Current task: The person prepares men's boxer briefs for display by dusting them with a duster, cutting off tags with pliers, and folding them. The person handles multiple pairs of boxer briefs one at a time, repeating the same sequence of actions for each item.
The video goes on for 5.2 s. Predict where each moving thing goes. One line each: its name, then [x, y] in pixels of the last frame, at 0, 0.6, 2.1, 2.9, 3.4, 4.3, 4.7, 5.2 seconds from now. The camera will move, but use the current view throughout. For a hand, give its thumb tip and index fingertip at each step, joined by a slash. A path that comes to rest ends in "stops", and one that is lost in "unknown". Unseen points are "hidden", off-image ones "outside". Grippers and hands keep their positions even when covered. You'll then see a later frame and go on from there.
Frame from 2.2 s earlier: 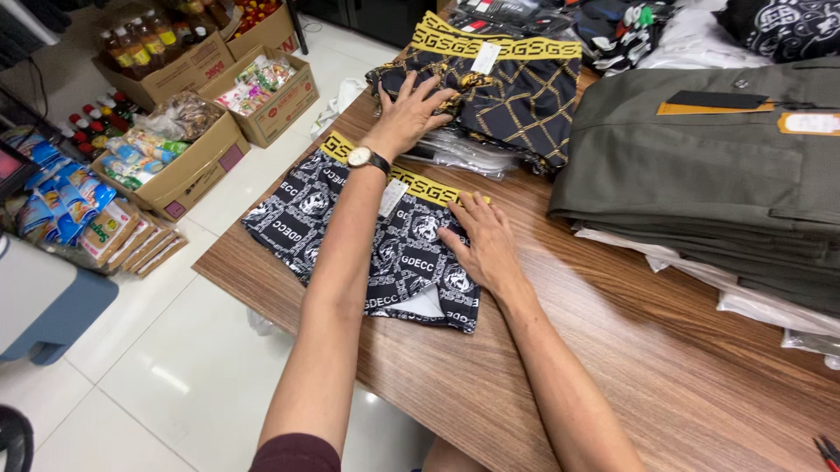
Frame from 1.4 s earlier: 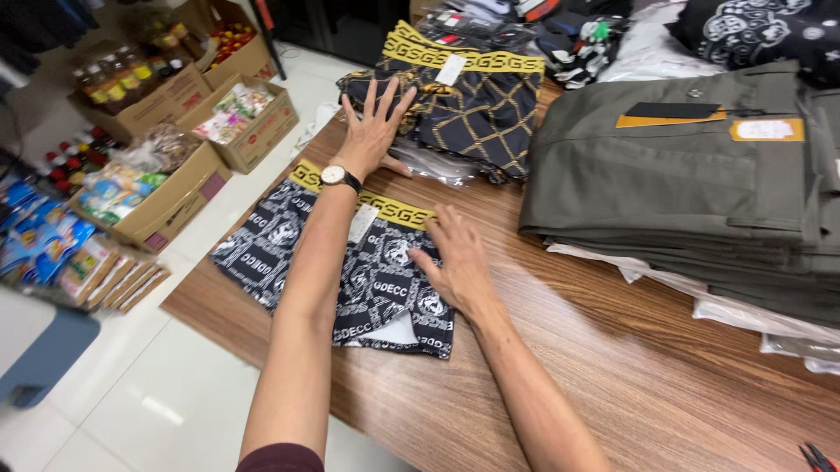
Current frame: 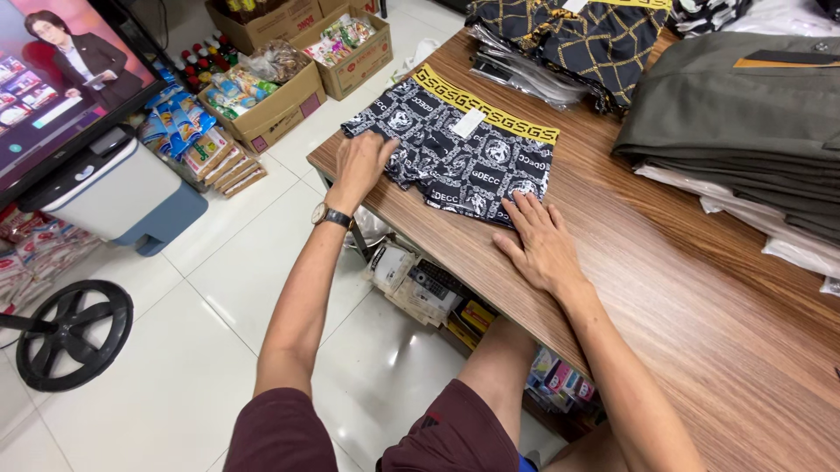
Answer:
black boxer briefs with gold medallion print: hidden hidden outside [749, 379] [652, 313] [662, 329] stops
left hand: [394, 149]/[374, 163] [450, 139]/[437, 115] [600, 287]/[610, 264] [709, 310]/[730, 271] [640, 297]/[630, 273] [700, 343]/[741, 304] [703, 353]/[741, 311] [719, 365]/[743, 317]
right hand: [495, 234]/[507, 197] [579, 295]/[590, 249] outside outside [762, 400]/[779, 370] outside outside outside

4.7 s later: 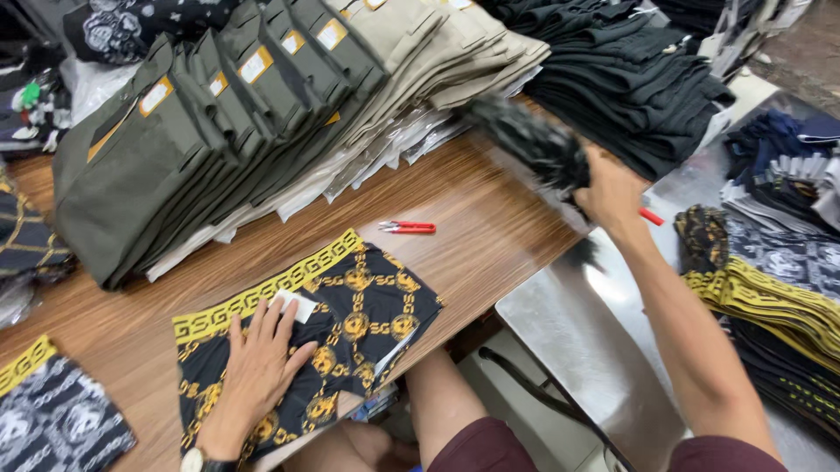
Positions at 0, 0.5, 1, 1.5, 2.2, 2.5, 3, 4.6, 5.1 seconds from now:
black boxer briefs with gold medallion print: [302, 341] [302, 341] [302, 341] [302, 341] [302, 341] [302, 341] [302, 341] [293, 391] [322, 396]
black and grey feather duster: [545, 155] [414, 237] [365, 238] [356, 233] [347, 445] [376, 270] [368, 262] [520, 173] [520, 173]
left hand: [315, 342]/[293, 295] [324, 340]/[299, 296] [307, 344]/[267, 304] [239, 353]/[182, 328] [179, 341]/[190, 316] [301, 358]/[279, 326] [311, 366]/[284, 340] [300, 323]/[298, 313] unknown
right hand: [580, 183]/[586, 147] [465, 288]/[451, 252] [432, 288]/[413, 259] [403, 278]/[404, 257] [401, 395]/[360, 380] [424, 299]/[418, 279] [424, 295]/[425, 280] [344, 339]/[299, 284] [362, 370]/[345, 351]

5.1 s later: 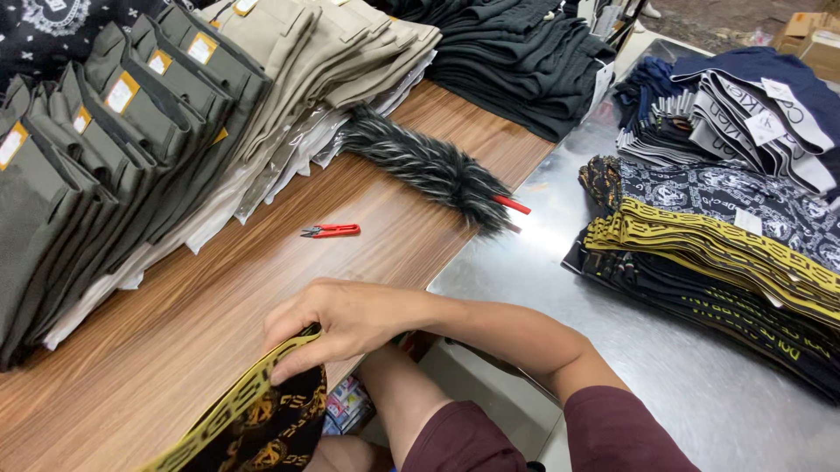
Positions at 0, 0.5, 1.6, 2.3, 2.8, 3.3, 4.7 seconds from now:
black boxer briefs with gold medallion print: [256, 420] [241, 365] [206, 416] stops
black and grey feather duster: [430, 170] [430, 170] [234, 358] [138, 375] [155, 353] [267, 290] [283, 236]
right hand: [281, 381]/[265, 368] [258, 269]/[260, 241] [355, 339]/[317, 308] [248, 344]/[217, 321] [258, 340]/[235, 310] [337, 302]/[326, 275] [333, 260]/[324, 232]

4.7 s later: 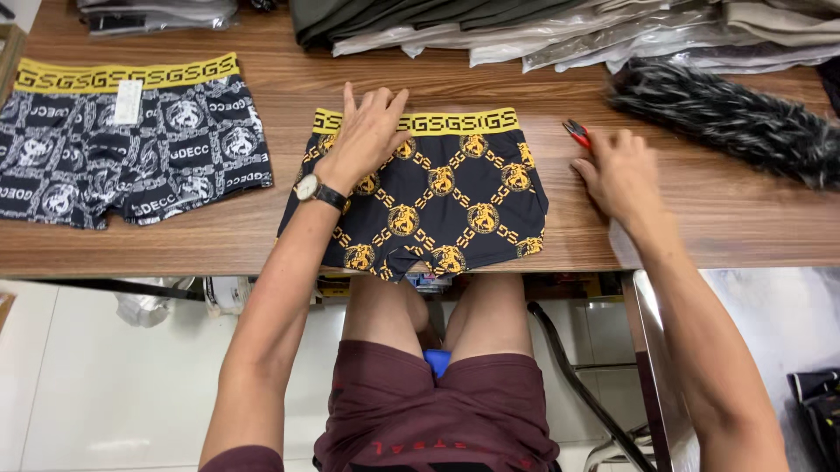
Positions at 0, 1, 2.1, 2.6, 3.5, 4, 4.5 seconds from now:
black boxer briefs with gold medallion print: [420, 194] [410, 184] [403, 187] [417, 192] [421, 198] [448, 210] [446, 216]
red thread snips: [581, 138] [581, 138] [581, 138] [581, 138] [575, 140] [530, 166] [524, 167]
left hand: [418, 134]/[412, 87] [487, 217]/[484, 214] [476, 163]/[470, 156] [473, 201]/[461, 198] [337, 130]/[331, 110] [452, 246]/[454, 239] [492, 288]/[476, 271]
right hand: [578, 159]/[597, 127] [517, 214]/[528, 199] [522, 171]/[511, 171] [553, 177]/[545, 181] [563, 150]/[565, 152] [506, 161]/[482, 190] [480, 183]/[505, 194]

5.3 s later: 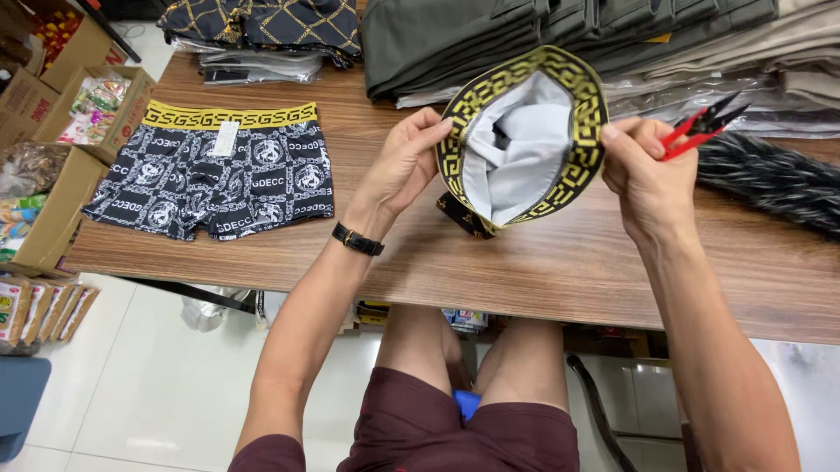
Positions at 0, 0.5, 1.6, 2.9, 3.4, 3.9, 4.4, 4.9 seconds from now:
black boxer briefs with gold medallion print: [518, 142] [494, 188] [494, 171] stops
red thread snips: [700, 128] [562, 153] [510, 152] [522, 145] [510, 150] [511, 146] [505, 151] [501, 154]
left hand: [446, 124]/[446, 128] [484, 152]/[497, 151] [477, 141]/[490, 144] [481, 151]/[493, 129] [490, 162]/[491, 160] [479, 143]/[481, 145] stops
right hand: [605, 141]/[648, 164] [561, 152]/[549, 174] [508, 160]/[517, 162] [507, 152]/[504, 161] [496, 153]/[497, 154] [505, 164]/[514, 147] [501, 169]/[507, 153] [499, 171]/[502, 155]

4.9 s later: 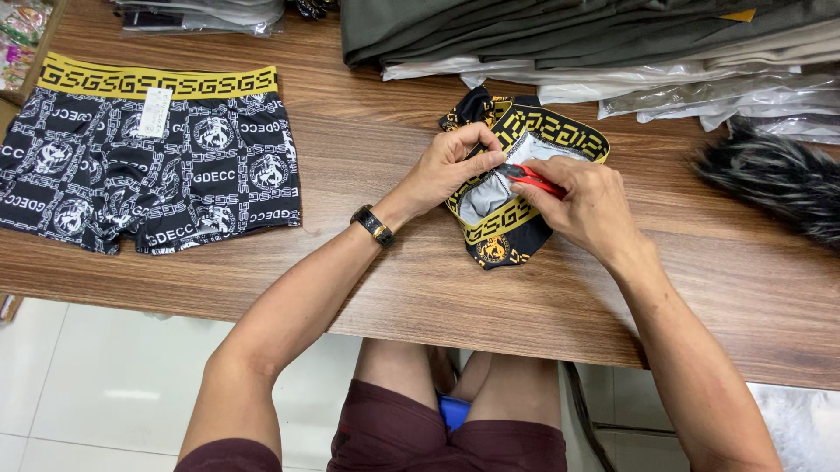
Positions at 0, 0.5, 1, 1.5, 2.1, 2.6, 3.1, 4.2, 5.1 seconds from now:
black boxer briefs with gold medallion print: [514, 180] [516, 181] [523, 180] [546, 183] [543, 186] [533, 188] [523, 190] [587, 182] [560, 166]
red thread snips: [532, 178] [533, 175] hidden hidden hidden [685, 180] stops
left hand: [500, 157]/[501, 158] [495, 149]/[497, 154] [459, 111]/[452, 110] [491, 168]/[481, 178] [498, 153]/[476, 169] [491, 163]/[481, 156] [479, 152]/[492, 148] [474, 128]/[457, 147] [396, 78]/[411, 65]
right hand: [520, 190]/[523, 166] [536, 180]/[541, 159] [621, 149]/[643, 135] [648, 153]/[654, 141] [622, 159]/[635, 131] [528, 252]/[525, 232] [508, 299]/[490, 257] [665, 234]/[700, 201] [713, 152]/[744, 127]

